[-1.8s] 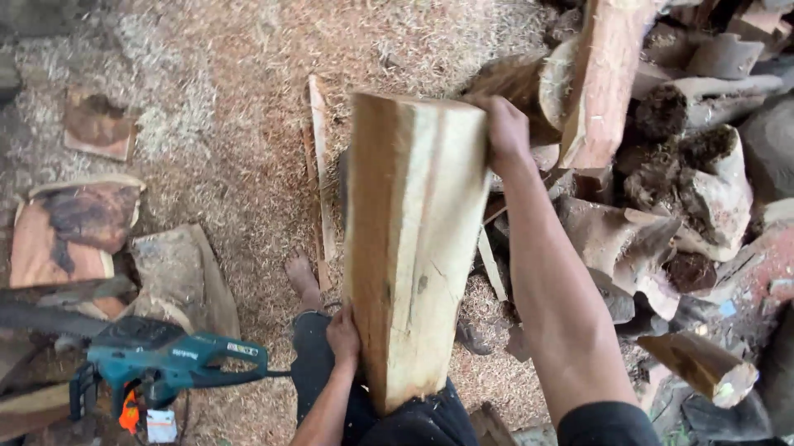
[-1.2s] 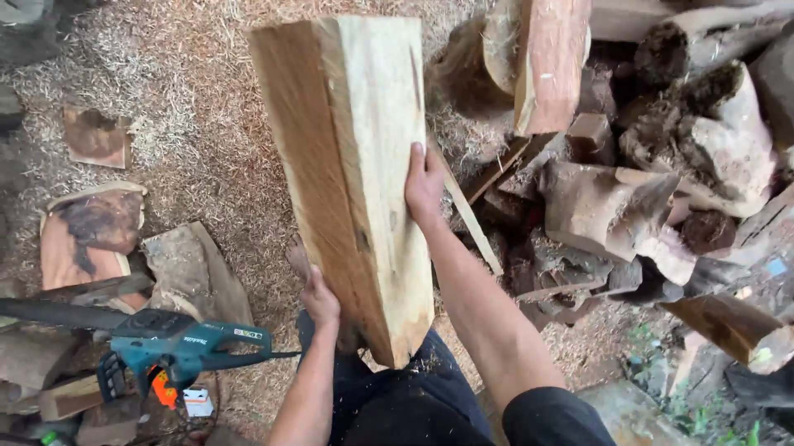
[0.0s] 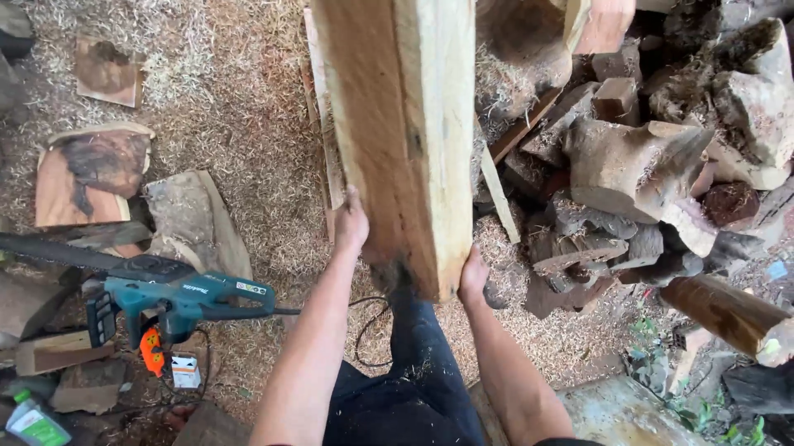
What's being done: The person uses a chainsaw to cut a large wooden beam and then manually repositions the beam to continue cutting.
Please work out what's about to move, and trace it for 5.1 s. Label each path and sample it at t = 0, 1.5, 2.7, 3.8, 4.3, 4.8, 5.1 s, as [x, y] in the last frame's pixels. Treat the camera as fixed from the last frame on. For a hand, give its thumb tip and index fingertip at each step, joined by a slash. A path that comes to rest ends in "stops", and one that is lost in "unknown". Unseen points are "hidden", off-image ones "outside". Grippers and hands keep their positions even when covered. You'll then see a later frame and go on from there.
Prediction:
large wooden beam: [403, 111] [393, 160] stops
teal electric chainsaw: [151, 287] [243, 330] [442, 319] [435, 317] [440, 317] stops
left hand: [353, 184]/[361, 203] [224, 329]/[224, 347] [510, 383]/[456, 366] [498, 370]/[441, 348] [504, 371]/[449, 353] stops
right hand: [473, 242]/[462, 254] outside/[401, 442] [430, 402]/[440, 389] [431, 403]/[435, 391] [434, 406]/[437, 392] stops

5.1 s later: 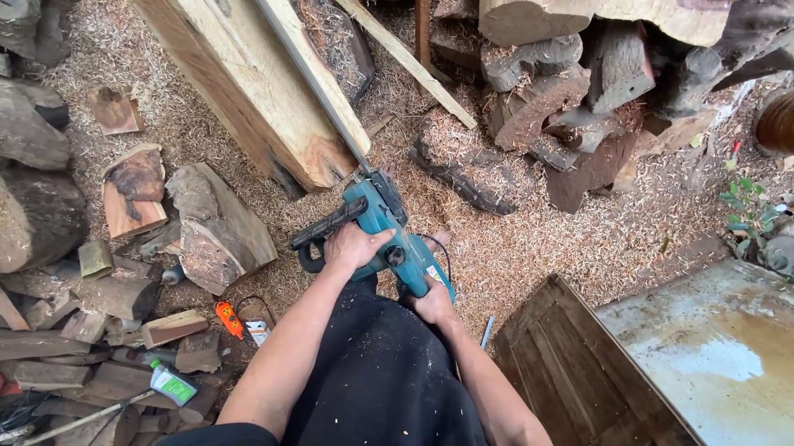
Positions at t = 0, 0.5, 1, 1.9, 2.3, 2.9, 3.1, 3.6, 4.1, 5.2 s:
teal electric chainsaw: [373, 213] [376, 212] [372, 213] [365, 227] [376, 247] [403, 285] [408, 291] [417, 305] [420, 312] [399, 270]
left hand: [401, 233]/[365, 237] [400, 233]/[362, 237] [397, 237]/[358, 237] [358, 250]/[340, 238] [356, 272]/[345, 254] [388, 298]/[373, 280] [395, 302]/[382, 288] [406, 318]/[390, 306] [410, 326]/[392, 314] [386, 286]/[371, 274]
right hand: [405, 301]/[411, 288] [410, 302]/[415, 289] [405, 306]/[410, 292] [403, 327]/[412, 311] [405, 340]/[416, 323] [441, 375]/[442, 354] [444, 380]/[447, 359] [449, 392]/[452, 371] [450, 396]/[454, 374] [426, 353]/[435, 338]

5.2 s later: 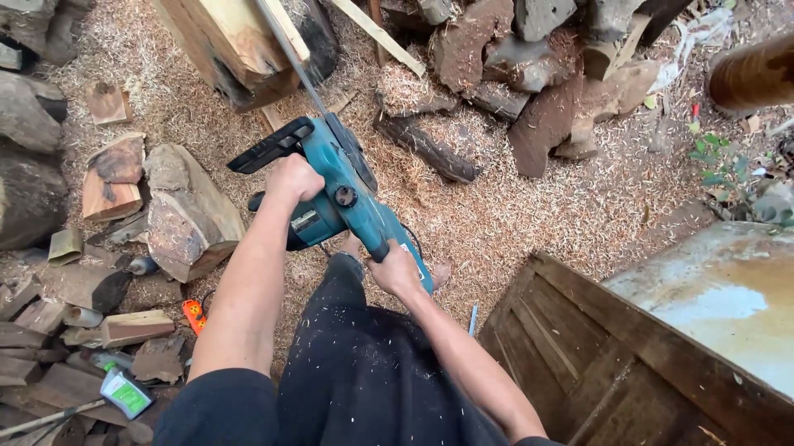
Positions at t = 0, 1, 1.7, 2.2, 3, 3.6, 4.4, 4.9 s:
teal electric chainsaw: [333, 166] [351, 199] [358, 212] [332, 166] [318, 132] [320, 138] [325, 138] [334, 165]
left hand: [318, 181]/[308, 179] [343, 211]/[327, 209] [350, 232]/[334, 229] [323, 181]/[310, 180] [308, 149]/[296, 150] [315, 153]/[294, 153] [316, 151]/[299, 149] [323, 183]/[319, 184]
right hand: [366, 262]/[379, 253] [386, 294]/[398, 281] [391, 306]/[401, 295] [363, 258]/[376, 249] [346, 210]/[358, 205] [352, 211]/[360, 204] [352, 213]/[367, 209] [356, 260]/[382, 250]

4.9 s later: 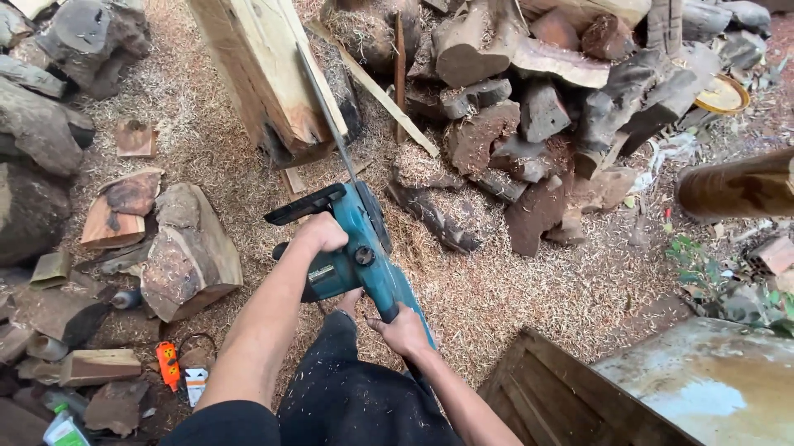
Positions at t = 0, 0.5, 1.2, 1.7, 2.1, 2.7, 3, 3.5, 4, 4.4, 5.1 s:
teal electric chainsaw: [355, 228] [345, 210] [324, 173] [325, 171] [325, 171] [326, 175] [327, 177] [328, 179] [329, 183] [329, 184] [334, 194]
left hand: [344, 244]/[338, 243] [321, 215]/[320, 208] [303, 172]/[297, 165] [301, 172]/[295, 166] [302, 175]/[295, 168] [303, 178]/[295, 171] [304, 181]/[295, 174] [305, 184]/[298, 177] [307, 186]/[298, 179] [306, 187]/[298, 182] [315, 197]/[304, 190]
right hand: [364, 320]/[387, 312] [348, 311]/[373, 298] [329, 258]/[359, 258] [338, 251]/[359, 262] [336, 253]/[359, 263] [332, 257]/[359, 265] [331, 260]/[358, 267] [333, 261]/[359, 271] [336, 263]/[361, 273] [338, 265]/[362, 275] [344, 276]/[368, 284]

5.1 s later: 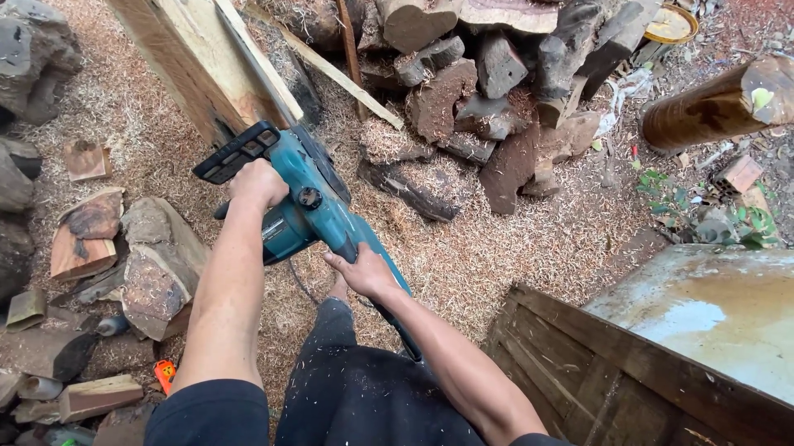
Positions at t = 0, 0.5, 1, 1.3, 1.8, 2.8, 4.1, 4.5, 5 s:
teal electric chainsaw: [299, 176] [303, 184] [312, 199] [318, 207] [327, 220] [334, 238] [340, 248] stops
left hand: [282, 183]/[269, 178] [285, 192]/[273, 187] [294, 205]/[283, 201] [300, 214]/[287, 208] [309, 227]/[296, 221] [318, 248]/[304, 241] [322, 263]/[314, 256] stops
right hand: [321, 254]/[349, 260] [325, 263]/[351, 265] [333, 278]/[360, 280] [340, 289]/[366, 289] [350, 307]/[374, 305] [373, 339]/[383, 325] [376, 349]/[387, 330] stops

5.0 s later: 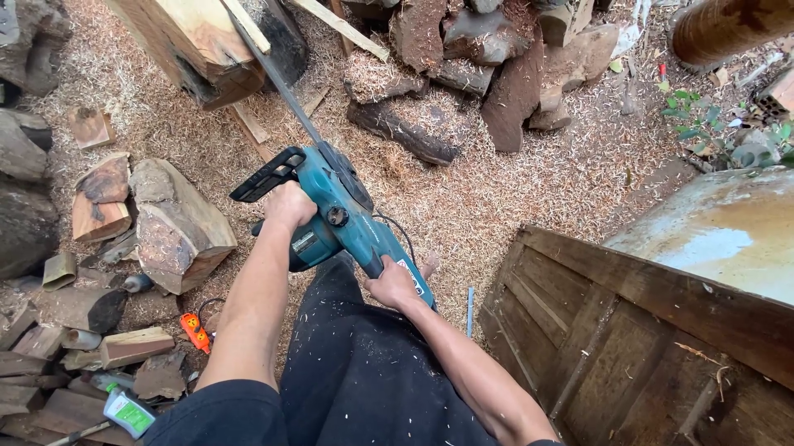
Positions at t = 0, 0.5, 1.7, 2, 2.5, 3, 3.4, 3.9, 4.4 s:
teal electric chainsaw: [324, 188] [328, 179] [301, 144] [304, 146] [306, 151] [308, 153] [315, 165] [325, 180] [329, 188]
left hand: [311, 204]/[301, 200] [311, 193]/[306, 186] [287, 157]/[280, 153] [288, 159]/[283, 156] [292, 164]/[286, 160] [291, 168]/[289, 164] [301, 178]/[297, 175] [313, 192]/[308, 189] [314, 201]/[310, 196]
right hand: [362, 284]/[377, 270] [369, 268]/[380, 257] [341, 240]/[352, 228] [344, 244]/[354, 232] [344, 247]/[356, 236] [347, 252]/[357, 239] [350, 258]/[361, 247] [362, 272]/[371, 262] [364, 278]/[375, 266]

